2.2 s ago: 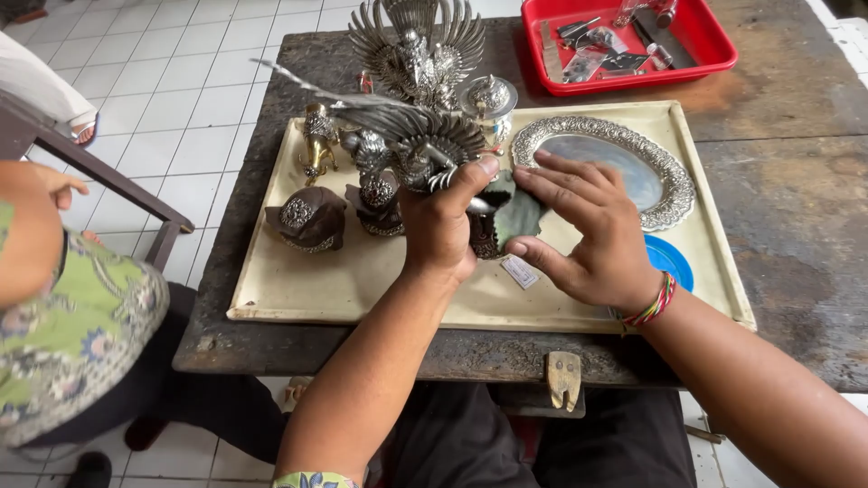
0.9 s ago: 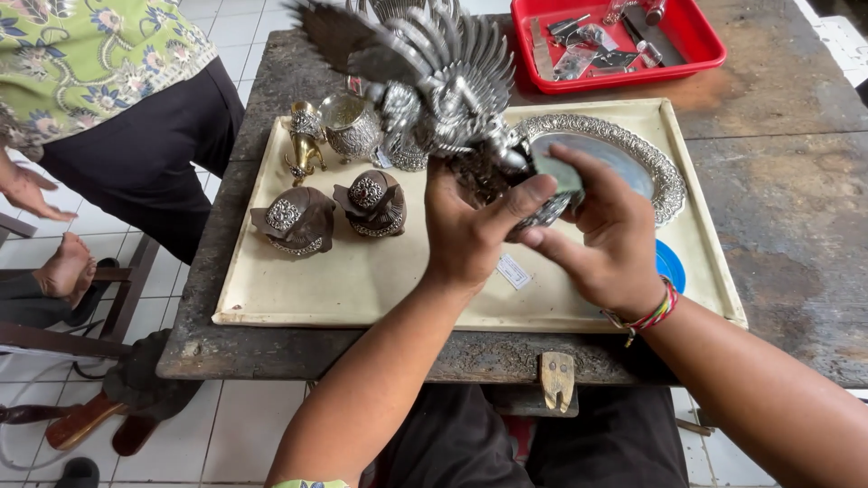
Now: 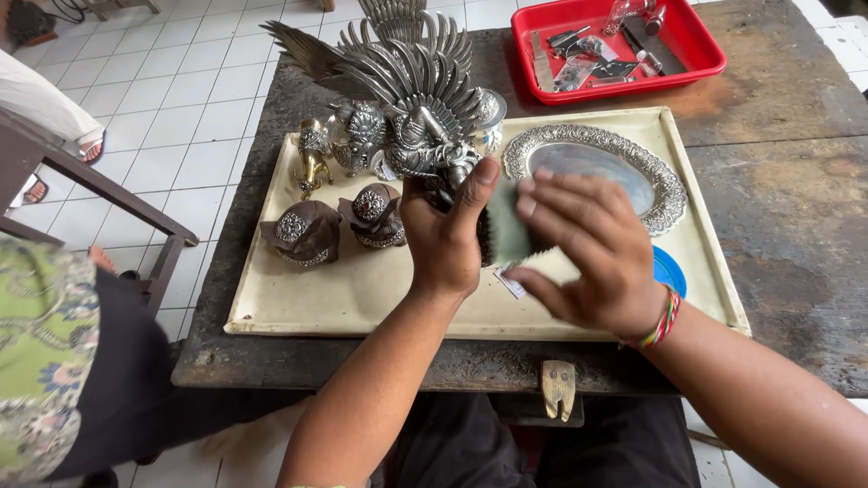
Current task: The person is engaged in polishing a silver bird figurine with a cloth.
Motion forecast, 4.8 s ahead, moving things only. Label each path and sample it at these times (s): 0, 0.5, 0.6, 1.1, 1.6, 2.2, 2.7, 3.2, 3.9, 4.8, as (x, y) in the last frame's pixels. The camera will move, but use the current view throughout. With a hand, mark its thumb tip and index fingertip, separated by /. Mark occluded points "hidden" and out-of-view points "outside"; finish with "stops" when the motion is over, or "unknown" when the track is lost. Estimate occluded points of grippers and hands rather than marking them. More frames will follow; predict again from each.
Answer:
silver bird figurine: (420, 133) (427, 126) (427, 126) (431, 127) (420, 128) (432, 128) (457, 154) (464, 156) (470, 158) (461, 158)
green polishing cloth: (509, 228) (523, 218) (514, 232) (516, 227) (512, 207) (514, 214) (522, 210) (529, 205) (525, 197) (539, 210)
left hand: (486, 163)/(463, 137) (487, 165)/(490, 160) (486, 167)/(481, 163) (491, 174)/(487, 184) (473, 165)/(479, 174) (488, 167)/(480, 162) (515, 187)/(492, 160) (515, 199)/(490, 170) (511, 205)/(492, 168) (511, 197)/(494, 165)
right hand: (505, 279)/(521, 202) (518, 292)/(533, 205) (514, 304)/(525, 218) (511, 295)/(525, 215) (513, 275)/(521, 196) (516, 270)/(516, 205) (503, 256)/(516, 186) (493, 254)/(528, 201) (492, 260)/(521, 219) (512, 228)/(548, 195)

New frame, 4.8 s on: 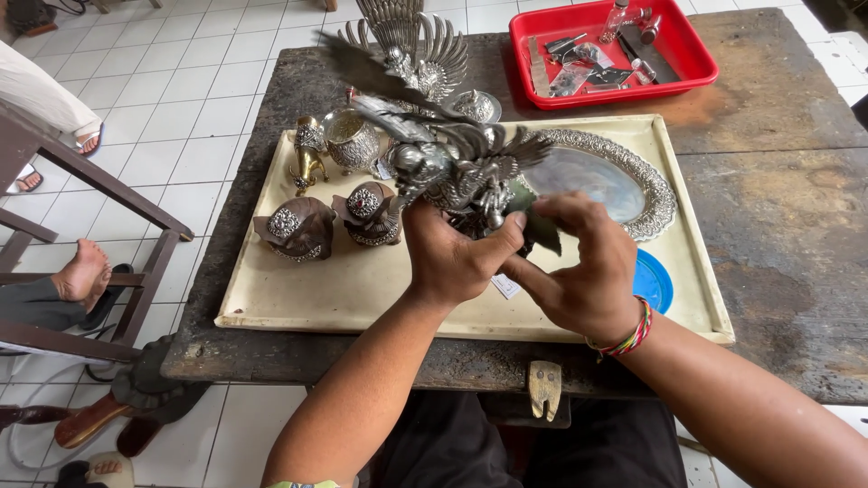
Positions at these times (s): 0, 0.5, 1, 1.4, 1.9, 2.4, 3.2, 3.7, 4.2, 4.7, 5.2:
silver bird figurine: (461, 169) (469, 172) (464, 169) (562, 211) (642, 164) (664, 179) (663, 167) (662, 159) (657, 160) (653, 169) (648, 167)
green polishing cloth: (537, 221) (534, 209) (544, 200) (549, 198) (556, 195) (555, 224) (581, 192) (586, 187) (585, 189) (560, 217) (560, 207)
left hand: (510, 209)/(493, 177) (526, 222)/(503, 172) (519, 210)/(504, 167) (597, 263)/(545, 185) (566, 221)/(570, 205) (552, 221)/(555, 214) (617, 298)/(596, 205) (624, 290)/(594, 200) (618, 281)/(594, 204) (628, 314)/(594, 224) (622, 312)/(589, 225)
right hand: (510, 238)/(546, 208) (488, 278)/(540, 142) (492, 278)/(548, 179) (543, 237)/(545, 190) (599, 229)/(586, 189) (643, 244)/(593, 181) (634, 214)/(611, 163) (633, 201)/(618, 157) (634, 201)/(618, 151) (637, 221)/(596, 178) (638, 217)/(596, 167)

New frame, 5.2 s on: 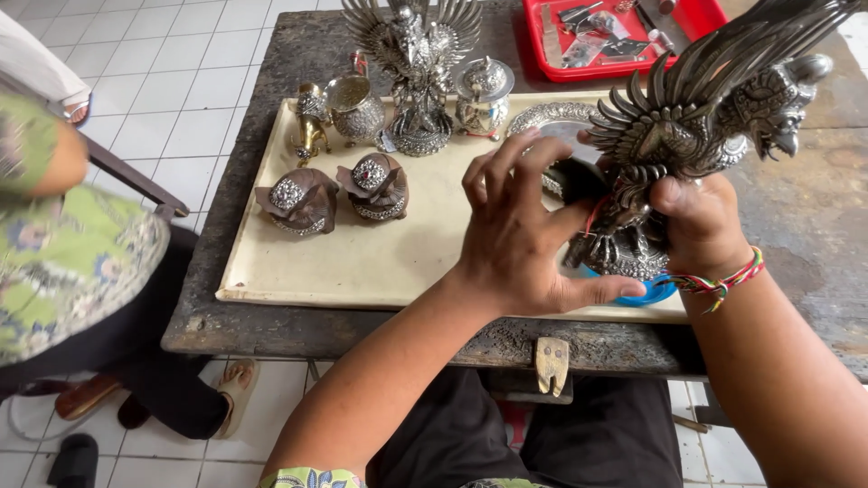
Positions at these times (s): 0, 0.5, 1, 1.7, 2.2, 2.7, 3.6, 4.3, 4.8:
silver bird figurine: (671, 138) (661, 138) (657, 131) (646, 120) (646, 129) (633, 121) (684, 120) (652, 132) (654, 149)
green polishing cloth: (575, 180) (581, 184) (576, 200) (567, 190) (571, 199) (561, 185) hidden hidden (584, 174)
left hand: (638, 293)/(605, 201) (631, 285)/(616, 181) (616, 294)/(613, 201) (603, 274)/(593, 195) (592, 282)/(573, 180) (591, 249)/(589, 179) (627, 257)/(600, 168) (614, 252)/(592, 165) (622, 263)/(591, 163)
right hand: (659, 192)/(613, 139) (649, 183)/(620, 136) (636, 176)/(611, 137) (628, 160)/(597, 152) (624, 176)/(609, 132) (609, 164)/(576, 138) (654, 154)/(644, 104) (602, 177)/(610, 143) (603, 185)/(613, 157)

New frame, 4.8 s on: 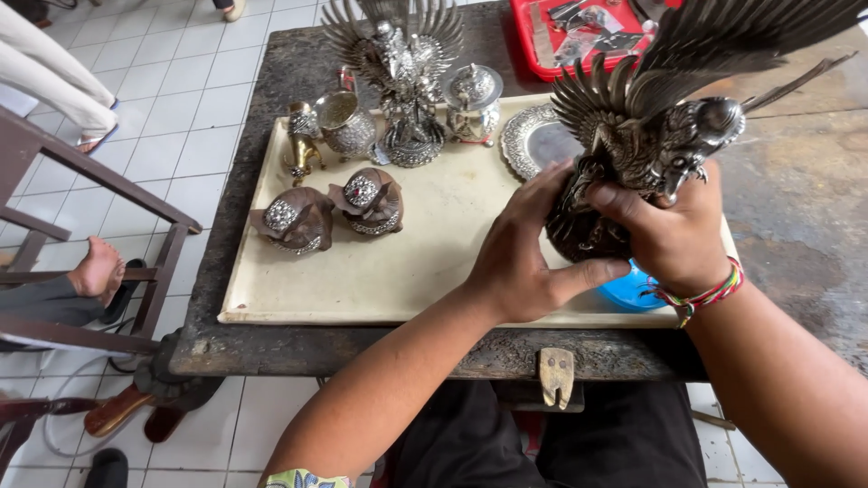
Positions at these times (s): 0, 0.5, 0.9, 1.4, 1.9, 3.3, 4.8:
silver bird figurine: (644, 146) (658, 136) (653, 136) (655, 150) (669, 140) (613, 169) (621, 171)
green polishing cloth: (572, 176) (575, 177) (560, 175) (552, 182) (545, 187) (535, 186) (532, 176)
left hand: (616, 266)/(580, 165) (623, 268)/(592, 179) (595, 251)/(591, 192) (502, 184)/(589, 204) (515, 182)/(555, 213) (530, 192)/(556, 205) (534, 196)/(548, 203)
right hand: (594, 186)/(603, 156) (613, 178)/(630, 126) (604, 178)/(621, 140) (598, 181)/(620, 135) (627, 149)/(648, 132) (541, 199)/(565, 182) (563, 199)/(575, 152)

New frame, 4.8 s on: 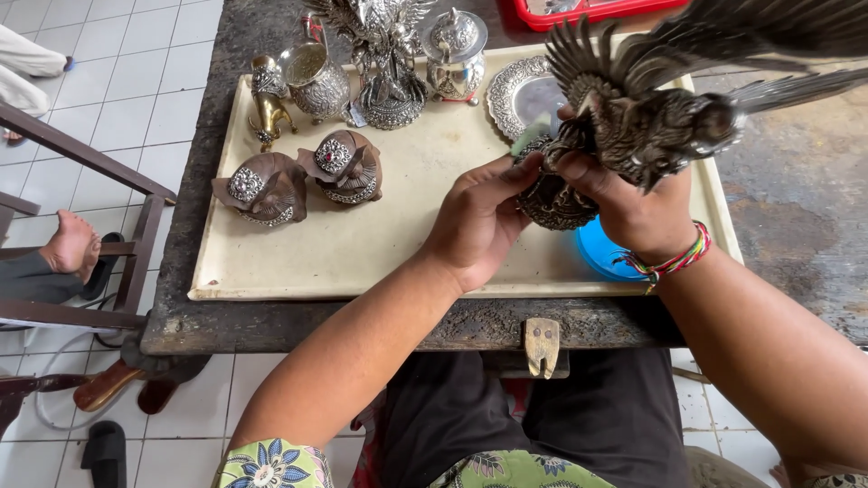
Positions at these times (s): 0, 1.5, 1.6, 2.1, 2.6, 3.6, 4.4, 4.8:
silver bird figurine: (631, 133) (637, 124) (637, 135) (634, 118) (602, 148) (583, 135) (574, 137) (554, 133)
green polishing cloth: (530, 140) (529, 156) (520, 154) (514, 158) (457, 131) (586, 141) (552, 138) (559, 101)
left hand: (532, 163)/(548, 171) (535, 168)/(551, 173) (536, 171)/(543, 175) (538, 165)/(541, 164) (423, 157)/(445, 166) (571, 186)/(587, 169) (567, 180)/(591, 152) (536, 142)/(562, 110)
right hand: (565, 166)/(578, 112) (568, 163)/(580, 113) (569, 168)/(576, 116) (568, 151)/(583, 118) (544, 180)/(559, 137) (556, 171)/(590, 167) (552, 168)/(552, 111) (538, 199)/(555, 192)

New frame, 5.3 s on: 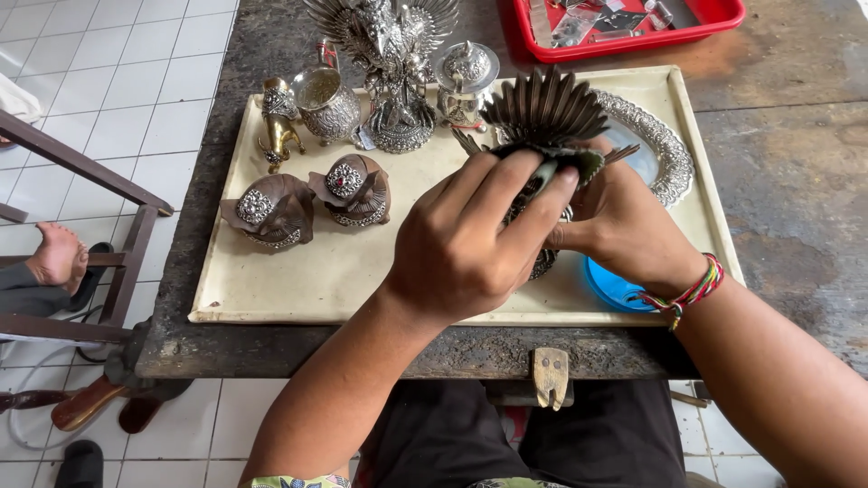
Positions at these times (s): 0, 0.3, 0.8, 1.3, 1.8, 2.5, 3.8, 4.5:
silver bird figurine: (545, 169) (535, 176) (535, 175) (538, 180) (527, 173) (529, 183) stops
green polishing cloth: (563, 163) (552, 165) (551, 167) (532, 184) (524, 164) (532, 170) (539, 177) (526, 168)
left hand: (539, 186)/(564, 171) (530, 194)/(555, 179) (578, 232)/(520, 173) (545, 209)/(529, 180) (522, 192)/(529, 141) (537, 185)/(530, 172) (536, 199)/(521, 171) (530, 196)/(524, 164)
right hand: (522, 224)/(530, 133) (562, 237)/(572, 98) (558, 178)/(584, 132) (571, 188)/(552, 168) (555, 185)/(551, 152) (555, 186)/(557, 161) (566, 197)/(664, 106) (543, 169)/(599, 103)

